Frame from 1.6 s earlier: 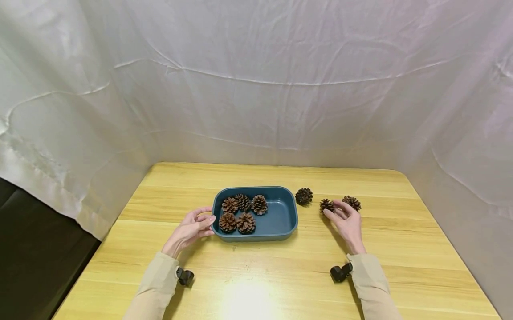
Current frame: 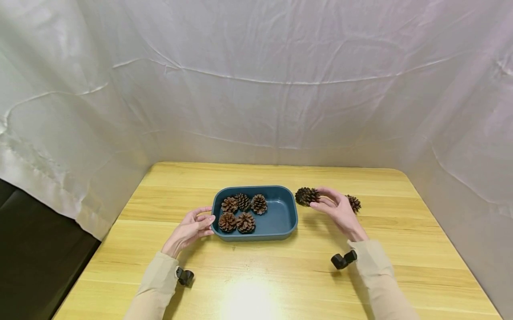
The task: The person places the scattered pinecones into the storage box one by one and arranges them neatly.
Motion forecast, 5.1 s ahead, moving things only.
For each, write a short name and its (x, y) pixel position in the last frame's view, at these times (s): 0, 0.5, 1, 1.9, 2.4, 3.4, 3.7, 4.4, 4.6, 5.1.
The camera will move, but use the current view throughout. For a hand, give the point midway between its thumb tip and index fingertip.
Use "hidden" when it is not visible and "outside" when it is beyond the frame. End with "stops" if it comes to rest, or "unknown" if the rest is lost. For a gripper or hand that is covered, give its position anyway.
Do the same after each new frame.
small brown pinecone: (312, 196) (303, 195) (294, 195) (279, 202) (271, 207) (266, 218) (266, 222) stops
right hand: (316, 196) (308, 195) (299, 194) (281, 200) (274, 206) (268, 216) (268, 217) (268, 221) stops

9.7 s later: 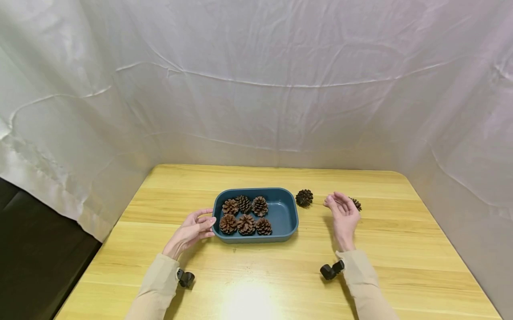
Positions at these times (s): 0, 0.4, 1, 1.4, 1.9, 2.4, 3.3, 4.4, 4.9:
right hand: (332, 195) (350, 196) (366, 199) (371, 201) (366, 202) (362, 200) (355, 199) (353, 198) (348, 198)

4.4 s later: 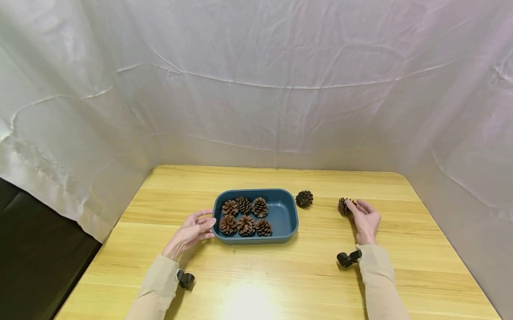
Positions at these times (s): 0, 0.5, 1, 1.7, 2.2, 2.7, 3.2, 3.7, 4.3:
round brown pinecone with open scales: (346, 207) (346, 208) (344, 208) (342, 208) (339, 203) (336, 198) (331, 191) (324, 187) (314, 181)
right hand: (353, 199) (348, 199) (343, 200) (344, 201) (344, 197) (340, 192) (335, 186) (328, 181) (318, 175)

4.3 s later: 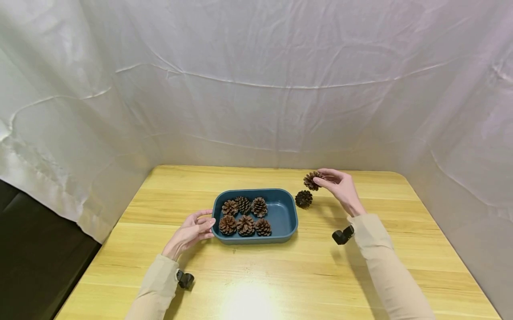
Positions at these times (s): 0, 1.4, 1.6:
round brown pinecone with open scales: (313, 180) (286, 192) (282, 195)
right hand: (318, 175) (289, 187) (286, 191)

